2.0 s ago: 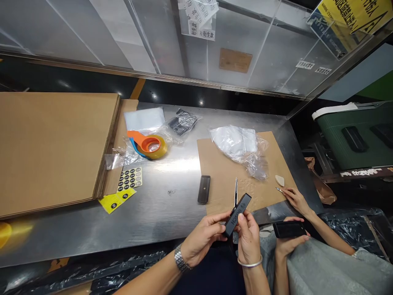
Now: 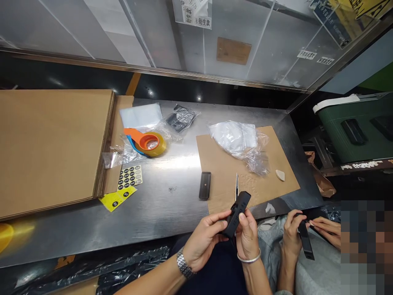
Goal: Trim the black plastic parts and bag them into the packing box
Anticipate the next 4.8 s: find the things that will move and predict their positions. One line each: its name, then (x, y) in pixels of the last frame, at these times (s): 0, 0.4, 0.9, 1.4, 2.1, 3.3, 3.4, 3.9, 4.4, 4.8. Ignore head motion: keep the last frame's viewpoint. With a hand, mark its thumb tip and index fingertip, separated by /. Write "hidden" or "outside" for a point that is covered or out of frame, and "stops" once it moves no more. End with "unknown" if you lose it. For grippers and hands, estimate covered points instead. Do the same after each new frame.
black plastic shell: (237, 214) (237, 214) (239, 214) (240, 213) (242, 213) (244, 209) (245, 208) (239, 208) (231, 207) (230, 207)
left hand: (229, 223)/(233, 213) (228, 235)/(234, 212) (231, 235)/(236, 210) (231, 233)/(236, 210) (234, 221)/(238, 210) (238, 230)/(233, 221) (235, 235)/(234, 221) (227, 212)/(228, 213) (224, 211)/(224, 212) (224, 216)/(225, 212)
right hand: (241, 214)/(238, 207) (240, 215)/(240, 206) (243, 215)/(241, 206) (243, 215)/(241, 205) (245, 214)/(241, 206) (247, 210)/(244, 204) (248, 209)/(244, 206) (243, 208)/(239, 203) (236, 209)/(237, 201) (233, 209)/(237, 201)

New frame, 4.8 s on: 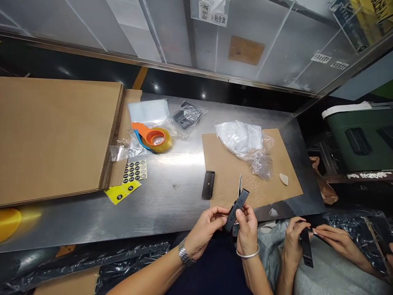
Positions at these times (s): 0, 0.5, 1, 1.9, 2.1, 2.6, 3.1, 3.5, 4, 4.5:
black plastic shell: (236, 211) (236, 207) (231, 206) (226, 196) (224, 196) stops
small clear plastic bag: hidden hidden hidden hidden hidden hidden (255, 155) (225, 176) (219, 203) (213, 206)
left hand: (229, 219)/(230, 214) (232, 220)/(233, 200) (229, 213)/(236, 205) (225, 202)/(223, 193) (222, 203)/(221, 195) unknown
right hand: (239, 212)/(243, 204) (238, 210)/(243, 202) (239, 208)/(240, 200) (231, 195)/(230, 195) (245, 174)/(244, 173) unknown

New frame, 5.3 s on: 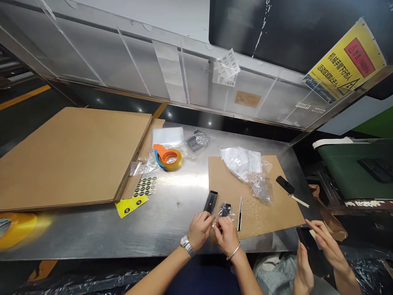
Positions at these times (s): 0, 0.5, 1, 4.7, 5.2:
black plastic shell: (224, 212) (229, 223) (225, 235) hidden hidden
small clear plastic bag: (221, 216) (212, 200) (223, 205) hidden hidden
small clear plastic bag: hidden hidden hidden (261, 167) (224, 188)
left hand: (212, 221)/(216, 220) (209, 207)/(211, 205) (218, 214)/(219, 216) unknown
right hand: (216, 226)/(217, 229) (230, 229)/(227, 235) (231, 236)/(227, 247) (253, 168)/(253, 169) (212, 203)/(207, 201)

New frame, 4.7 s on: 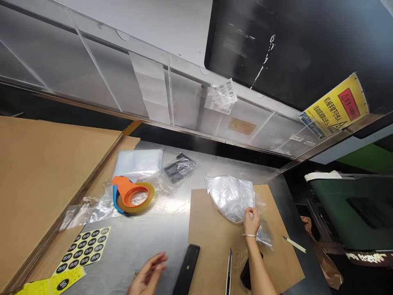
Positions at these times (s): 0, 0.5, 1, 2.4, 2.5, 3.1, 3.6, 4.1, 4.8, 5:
black plastic shell: (187, 269) (187, 269) (187, 269) (187, 269) (188, 276) outside outside outside (180, 272) (177, 266)
small clear plastic bag: (256, 208) (211, 258) (195, 287) (178, 287) (169, 283) (182, 270) outside outside (181, 274) (179, 267)
right hand: (247, 209)/(247, 210) (192, 294)/(184, 290) (213, 281)/(210, 289) outside/(190, 292) (193, 284)/(196, 280) outside outside outside unknown

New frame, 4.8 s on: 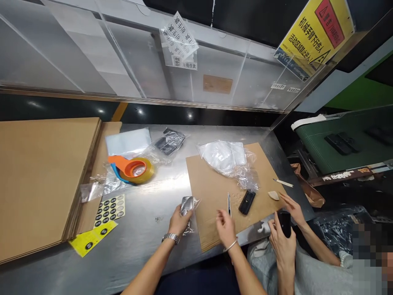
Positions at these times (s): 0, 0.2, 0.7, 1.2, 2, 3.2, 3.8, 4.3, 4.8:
black plastic shell: (187, 210) (185, 207) (178, 210) stops
black plastic shell: (247, 202) (243, 204) (229, 211) (201, 228) (187, 227) (192, 230) (194, 228) (192, 228) (189, 226)
left hand: (194, 208)/(188, 204) (190, 209)/(180, 201) (197, 209)/(193, 200) (200, 249)/(205, 213) (175, 215)/(195, 209) (179, 216)/(203, 209) (182, 213)/(204, 209) (179, 214)/(204, 208) (174, 216)/(196, 204)

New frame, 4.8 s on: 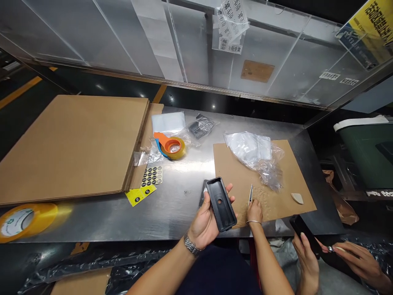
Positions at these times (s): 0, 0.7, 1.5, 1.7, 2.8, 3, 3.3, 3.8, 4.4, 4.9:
black plastic shell: (221, 204) (218, 197) (215, 198) (215, 199) (210, 207) (209, 209) (208, 211) (208, 211) (212, 212) (216, 198)
slim utility knife: (251, 197) (256, 198) (246, 221) (244, 222) (240, 226) (239, 227) (238, 228) (238, 230) (241, 229) (248, 219)
left hand: (209, 192)/(228, 186) (221, 208)/(214, 181) (229, 206)/(194, 180) (230, 207)/(194, 181) (220, 215)/(192, 186) (218, 216)/(190, 187) (217, 217)/(188, 189) (218, 218)/(188, 189) (222, 218)/(192, 189) (224, 208)/(207, 182)
right hand: (270, 216)/(271, 214) (253, 203)/(250, 202) (251, 236)/(251, 219) (249, 238)/(249, 221) (244, 239)/(239, 221) (245, 240)/(240, 223) (244, 241)/(237, 225) (246, 243)/(239, 230) (245, 241)/(236, 227) (253, 230)/(250, 213)

